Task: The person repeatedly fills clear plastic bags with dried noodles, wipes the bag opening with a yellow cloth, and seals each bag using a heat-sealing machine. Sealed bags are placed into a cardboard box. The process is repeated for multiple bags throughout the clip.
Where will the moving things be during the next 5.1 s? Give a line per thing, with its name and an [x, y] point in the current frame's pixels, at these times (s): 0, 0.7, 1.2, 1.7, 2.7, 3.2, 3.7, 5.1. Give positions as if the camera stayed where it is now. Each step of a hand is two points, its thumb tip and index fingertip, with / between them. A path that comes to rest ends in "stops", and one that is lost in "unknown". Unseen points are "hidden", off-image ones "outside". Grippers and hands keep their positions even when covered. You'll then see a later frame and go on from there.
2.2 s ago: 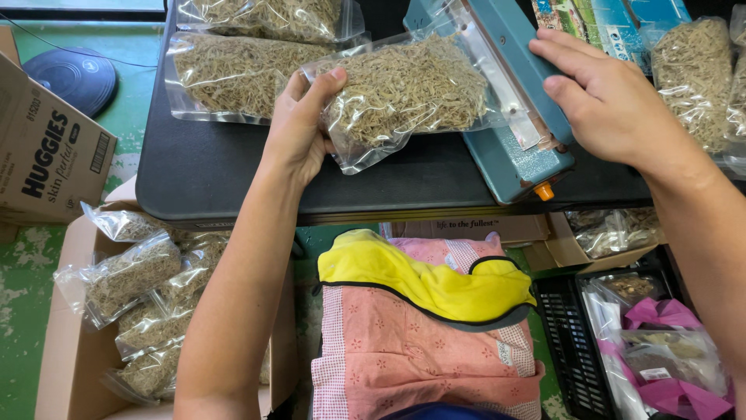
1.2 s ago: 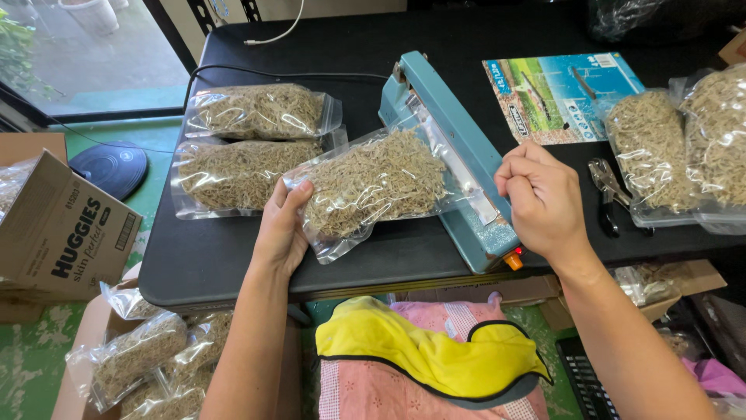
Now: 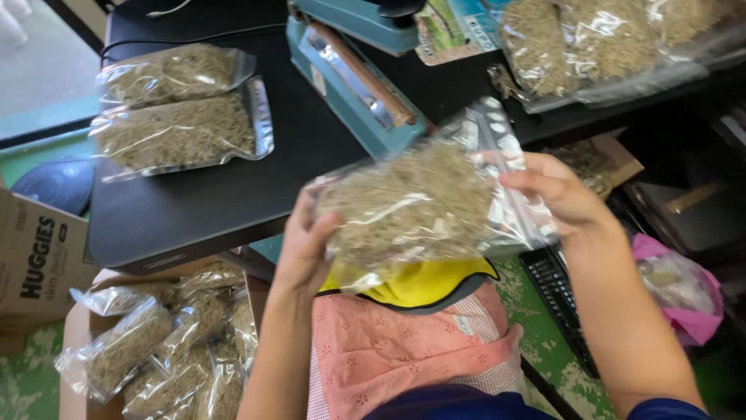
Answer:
clear bag of dried noodles: [417, 204] [515, 48] outside hidden hidden hidden hidden hidden
clear bag of dried noodles: [177, 134] [177, 134] [177, 134] [177, 134] [322, 298] [327, 317] [341, 287] [330, 330]
yellow and grey cloth: [414, 283] [414, 283] [414, 283] [414, 283] [414, 283] [414, 283] [414, 283] [355, 293]
left hand: [335, 217]/[334, 178] [462, 206]/[464, 188] [478, 196]/[479, 178] [295, 163]/[293, 149] [294, 277]/[296, 271] [302, 270]/[295, 277] [315, 271]/[306, 271] [310, 297]/[308, 289]

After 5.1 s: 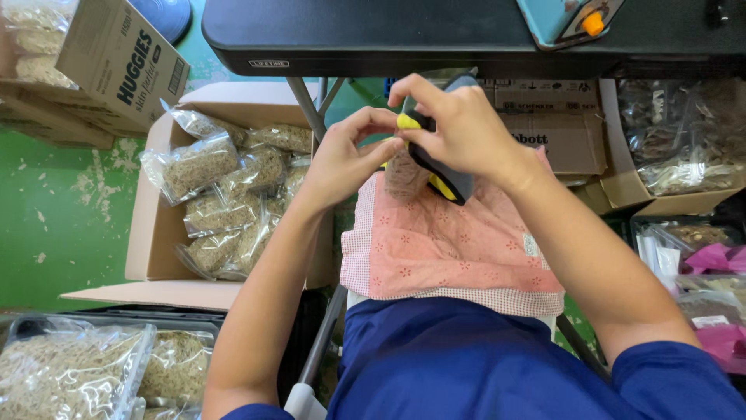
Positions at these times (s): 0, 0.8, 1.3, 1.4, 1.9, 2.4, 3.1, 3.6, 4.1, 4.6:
clear bag of dried noodles: [404, 173] [407, 169] [412, 192] [411, 190] [403, 188] [402, 174] [428, 172] [417, 159] [382, 209] [379, 210]
yellow and grey cloth: [441, 146] [436, 198] [446, 168] [448, 163] [445, 161] [467, 184] [512, 171] [453, 168] stops
left hand: [400, 130]/[398, 125] [437, 84]/[437, 85] [431, 110]/[435, 111] [423, 138]/[423, 127] [417, 140]/[417, 131] [371, 138]/[373, 135] [393, 143]/[394, 140] [391, 150]/[394, 145] [442, 235]/[450, 217] [404, 253]/[409, 214]
right hand: [398, 132]/[399, 97] [422, 202]/[420, 179] [436, 142]/[435, 121] [439, 130]/[437, 109] [419, 133]/[431, 101] [470, 168]/[451, 133] [551, 153]/[543, 92] [527, 102]/[515, 104] [436, 197]/[418, 185] [375, 192]/[372, 185]

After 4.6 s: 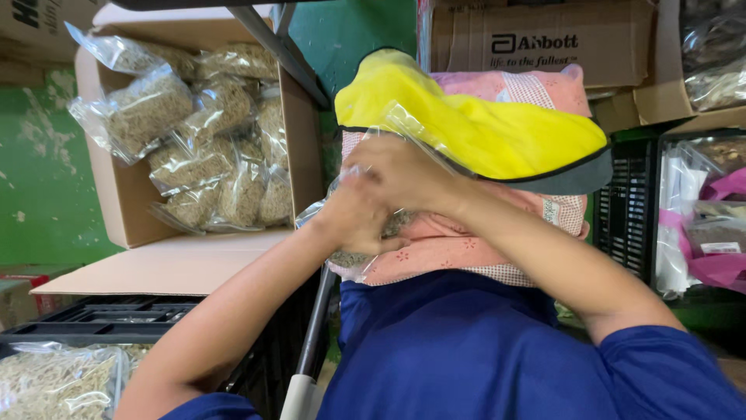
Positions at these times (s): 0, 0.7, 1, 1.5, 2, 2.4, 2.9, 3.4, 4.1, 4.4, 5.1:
clear bag of dried noodles: [367, 208] [370, 200] [368, 197] [376, 190] [375, 190] [380, 188] [380, 187] [380, 189] [394, 191] [450, 61] outside
left hand: [402, 246]/[406, 191] [397, 246]/[406, 190] [395, 237]/[402, 191] [405, 226]/[412, 161] [404, 230]/[413, 163] [403, 230]/[412, 163] [402, 230]/[411, 163] [404, 234]/[412, 164] [365, 165]/[350, 144] [279, 109]/[327, 48] outside
right hand: [360, 179]/[356, 167] [339, 218]/[346, 195] [349, 184]/[345, 166] [449, 181]/[448, 173] [449, 178]/[445, 173] [440, 166]/[441, 167] [423, 153]/[423, 150] [397, 131]/[402, 125] [426, 146]/[427, 150] outside/[627, 2] outside

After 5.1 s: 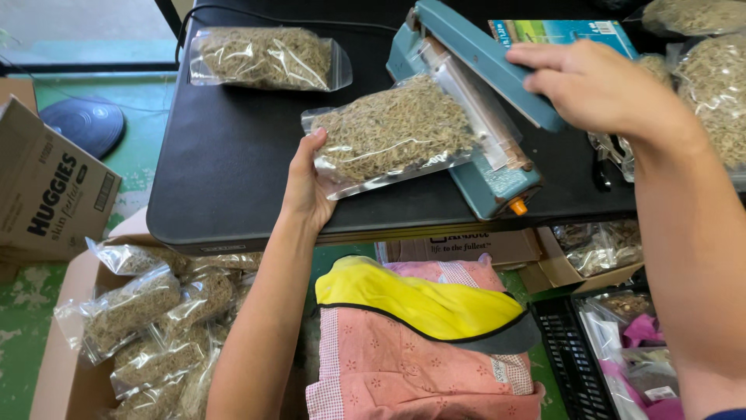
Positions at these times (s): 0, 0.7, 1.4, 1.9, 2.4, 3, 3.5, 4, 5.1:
clear bag of dried noodles: [394, 132] [399, 136] [398, 134] [396, 136] [395, 134] [448, 182] [736, 28] [639, 12] hidden
clear bag of dried noodles: [266, 60] [266, 60] [266, 60] [266, 60] [266, 60] [266, 60] [266, 60] [266, 60] [349, 343]
teal heat sealer with hinged arm: [472, 103] [472, 111] [469, 99] [470, 94] [478, 91] [513, 199] stops
left hand: [319, 133]/[340, 126] [324, 136]/[346, 133] [323, 135]/[346, 131] [321, 139]/[337, 130] [320, 135]/[335, 129] [359, 188]/[376, 158] [463, 214]/[468, 183] [347, 179]/[342, 155] [246, 270]/[249, 244]
right hand: [528, 77]/[514, 50] [535, 119]/[509, 84] [538, 118]/[527, 131] [538, 119]/[525, 132] [539, 109]/[526, 118] [583, 179]/[550, 160] outside [688, 33]/[676, 36] [385, 310]/[354, 219]

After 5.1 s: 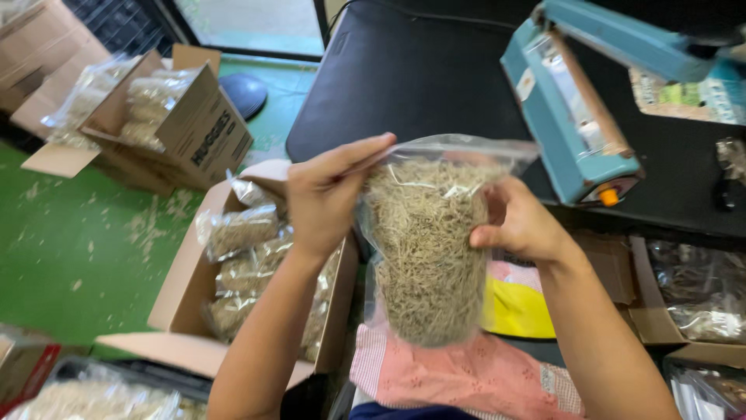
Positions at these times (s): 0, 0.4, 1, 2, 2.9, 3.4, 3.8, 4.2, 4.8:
clear bag of dried noodles: [431, 243] [420, 277] [428, 290] [442, 280] [491, 270] [449, 282] [445, 292] [445, 276] [441, 290]
yellow and grey cloth: [513, 306] [513, 306] [513, 306] [513, 306] [586, 276] [464, 266] [466, 262] [487, 277] [469, 271]
left hand: [373, 154]/[382, 133] [410, 242]/[413, 239] [428, 247]/[421, 248] [443, 213]/[431, 214] [483, 229]/[471, 234] [439, 220]/[440, 221] [442, 250]/[445, 238] [445, 250]/[444, 240] [447, 253]/[454, 235]
right hand: [466, 236]/[457, 158] [441, 283]/[425, 238] [443, 265]/[445, 248] [472, 286]/[480, 273] [648, 295]/[654, 293] [452, 256]/[455, 243] [460, 251]/[468, 229] [478, 261]/[477, 232] [465, 258]/[464, 226]

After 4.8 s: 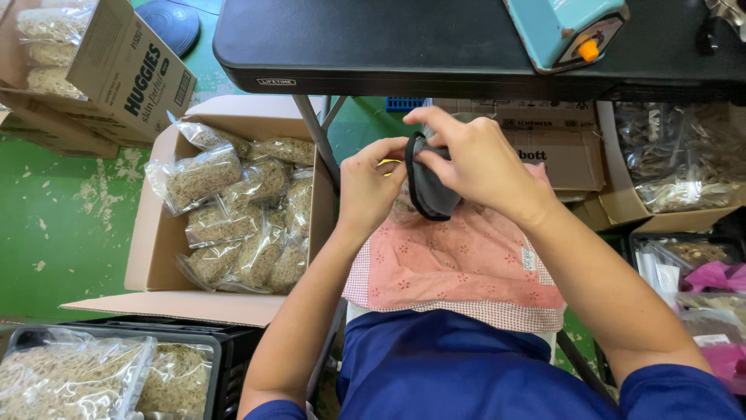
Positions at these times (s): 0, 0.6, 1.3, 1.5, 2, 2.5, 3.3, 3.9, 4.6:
clear bag of dried noodles: [404, 198] [401, 175] [445, 179] [408, 207] [409, 210] [401, 202] [402, 185] [418, 184] [426, 185]
yellow and grey cloth: [431, 178] [442, 181] [401, 210] [443, 191] [443, 184] [442, 190] [466, 208] [501, 191] [514, 201]
left hand: [406, 159]/[410, 140] [395, 135]/[394, 134] [472, 137]/[472, 136] [420, 138]/[425, 135] [414, 166]/[411, 162] [404, 165]/[404, 161] [365, 146]/[365, 145] [373, 151]/[372, 150] [428, 189]/[428, 168]
right hand: [421, 155]/[415, 119] [430, 167]/[421, 127] [411, 224]/[397, 211] [428, 161]/[424, 135] [423, 151]/[423, 116] [428, 163]/[420, 128] [472, 191]/[437, 157] [533, 180]/[508, 109] [449, 178]/[449, 147]

